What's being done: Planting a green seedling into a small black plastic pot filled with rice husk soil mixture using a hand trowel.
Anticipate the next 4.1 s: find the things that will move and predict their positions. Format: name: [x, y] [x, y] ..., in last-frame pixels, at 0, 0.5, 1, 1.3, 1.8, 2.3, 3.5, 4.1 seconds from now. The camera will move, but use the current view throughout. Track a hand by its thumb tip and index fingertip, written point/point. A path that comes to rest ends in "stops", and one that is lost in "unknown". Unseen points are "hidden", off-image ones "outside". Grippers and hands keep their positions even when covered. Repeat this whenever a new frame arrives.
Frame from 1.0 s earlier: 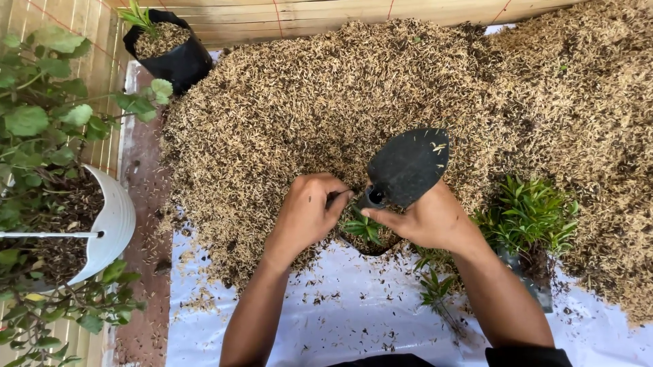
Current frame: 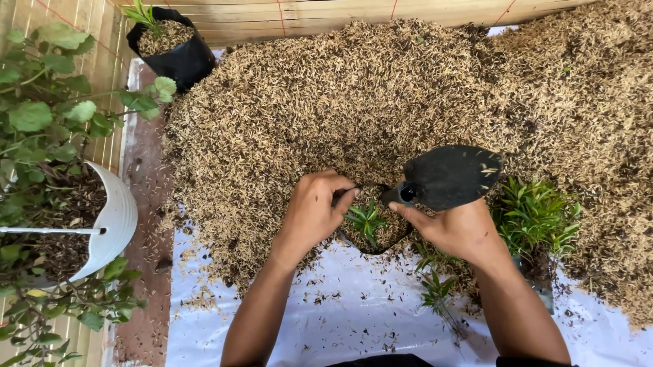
black hand trowel: [439, 181] [424, 180] [435, 195] [484, 192] [438, 212] [477, 172] [385, 163] [385, 163]
small black plastic pot with seedling: [373, 220] [372, 222] [372, 220] [373, 220] [369, 220] [372, 221] [371, 219] [361, 214]
left hand: [348, 192]/[357, 193] [346, 195]/[355, 196] [345, 197]/[355, 199] [342, 199]/[354, 201] [345, 196]/[354, 196] [344, 199]/[353, 200] [374, 270]/[346, 185] [375, 248]/[332, 178]
right hand: [392, 195]/[400, 193] [384, 200]/[385, 193] [392, 209]/[399, 208] [419, 211]/[419, 200] [395, 225]/[398, 223] [418, 208]/[414, 190] [386, 256]/[380, 182] [365, 245]/[371, 171]

